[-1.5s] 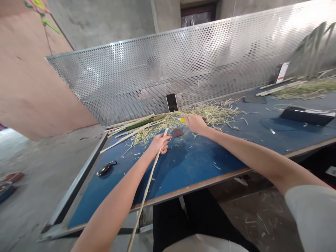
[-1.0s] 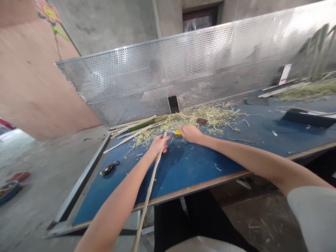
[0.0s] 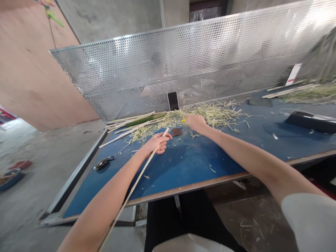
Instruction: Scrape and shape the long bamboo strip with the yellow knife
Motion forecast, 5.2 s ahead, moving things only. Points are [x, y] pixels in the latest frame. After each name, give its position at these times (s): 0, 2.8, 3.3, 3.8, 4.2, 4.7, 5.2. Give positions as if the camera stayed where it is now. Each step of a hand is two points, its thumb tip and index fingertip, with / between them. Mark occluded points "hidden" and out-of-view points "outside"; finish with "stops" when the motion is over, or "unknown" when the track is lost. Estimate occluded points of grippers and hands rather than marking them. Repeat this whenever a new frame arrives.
long pale bamboo strip: [134, 186] [142, 190] [139, 190] [136, 192] [134, 193] [137, 190] [137, 191]
yellow utility knife: [185, 121] [176, 130] [179, 125] [176, 131] [178, 123] [185, 121] [193, 125]
right hand: [187, 119]/[188, 119] [179, 128]/[179, 126] [182, 122]/[184, 125] [181, 128]/[178, 125] [182, 119]/[184, 122] [187, 117]/[191, 125] [174, 135]/[172, 126]

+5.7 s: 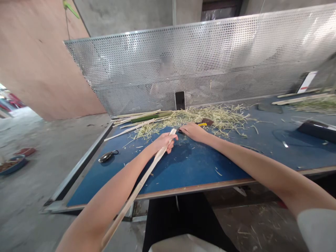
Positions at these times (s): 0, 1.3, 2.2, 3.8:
small brown sandpaper piece: [181, 131] hidden [173, 135] [180, 135]
right hand: [181, 130]/[181, 133] [180, 133]/[179, 134] [179, 134]/[169, 133] [187, 125]/[187, 129]

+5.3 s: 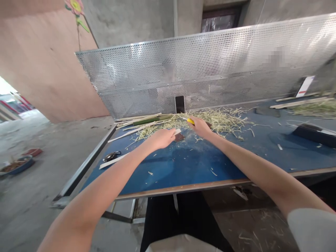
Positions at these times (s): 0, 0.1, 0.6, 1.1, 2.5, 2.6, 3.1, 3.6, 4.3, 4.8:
long pale bamboo strip: [138, 150] [137, 150] [135, 151] [134, 153] [141, 148] [140, 147] [131, 148] [131, 148] [99, 170] [87, 182]
yellow utility knife: [191, 121] [190, 123] [184, 134] [184, 134] [193, 121] [193, 122] [180, 133] stops
black computer mouse: [111, 157] [111, 157] [111, 157] [111, 157] [111, 157] [111, 157] [111, 157] [111, 157] [111, 157] [108, 167]
left hand: [173, 137]/[173, 137] [172, 136]/[170, 137] [167, 138]/[165, 140] [167, 139]/[166, 141] [170, 141]/[169, 141] [169, 141]/[168, 141] [162, 136]/[160, 141] [164, 136]/[159, 139] [135, 132]/[135, 134] unknown
right hand: [188, 122]/[188, 123] [188, 124]/[188, 126] [181, 135]/[183, 138] [182, 133]/[182, 134] [192, 122]/[192, 123] [192, 123]/[192, 124] [178, 134]/[179, 135] [177, 133]/[181, 136] stops

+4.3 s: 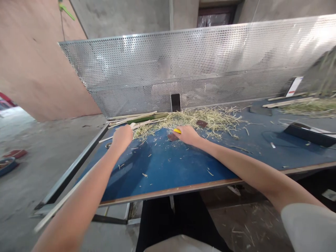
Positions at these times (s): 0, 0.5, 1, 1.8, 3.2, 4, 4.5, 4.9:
long pale bamboo strip: [88, 174] [74, 187] [58, 204] [121, 167] [145, 186] [144, 186] [140, 185] [139, 180]
yellow utility knife: [177, 131] [177, 132] [175, 133] [184, 125] [178, 133] [174, 130] [175, 129] [191, 120]
black computer mouse: [109, 146] [102, 164] [94, 181] hidden [86, 182] stops
right hand: [175, 132]/[179, 135] [174, 134]/[178, 137] [173, 134]/[177, 137] [181, 126]/[185, 130] [173, 134]/[179, 137] [176, 126]/[181, 131] [176, 124]/[181, 130] [193, 116]/[195, 124]

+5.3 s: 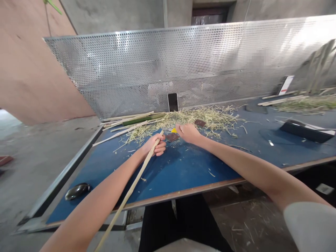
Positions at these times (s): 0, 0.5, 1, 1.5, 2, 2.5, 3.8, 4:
long pale bamboo strip: [132, 188] [136, 191] [138, 192] [131, 190] [132, 189] [134, 183] [134, 188] [133, 188]
yellow utility knife: [174, 131] [173, 134] [173, 130] [174, 129] [174, 129] [185, 117] [176, 132] [176, 132]
left hand: [165, 139]/[161, 140] [169, 138]/[164, 141] [172, 136]/[163, 141] [171, 135]/[161, 140] [171, 135]/[163, 139] [174, 142]/[166, 143] [168, 137]/[163, 141] [169, 136]/[163, 140]
right hand: [177, 126]/[181, 134] [175, 131]/[175, 132] [175, 125]/[180, 131] [176, 123]/[180, 130] [175, 124]/[180, 131] [189, 112]/[191, 122] [177, 127]/[181, 135] [177, 127]/[182, 136]

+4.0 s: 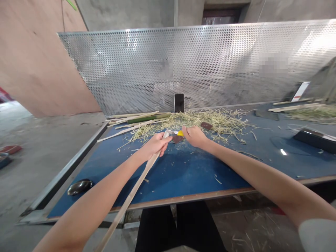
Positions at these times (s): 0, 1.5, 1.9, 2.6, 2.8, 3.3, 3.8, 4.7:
yellow utility knife: [181, 133] [182, 132] [191, 120] [181, 132] [181, 131] [181, 128] [189, 118] [181, 132]
left hand: [174, 137]/[168, 141] [175, 137]/[170, 140] [185, 143]/[180, 146] [175, 133]/[167, 137] [176, 134]/[169, 138] [175, 134]/[169, 138] [181, 140]/[178, 144] [172, 134]/[169, 137]
right hand: [182, 128]/[187, 138] [183, 127]/[185, 133] [195, 115]/[195, 126] [182, 127]/[184, 134] [184, 126]/[184, 134] [185, 123]/[188, 130] [193, 114]/[194, 126] [184, 127]/[186, 136]

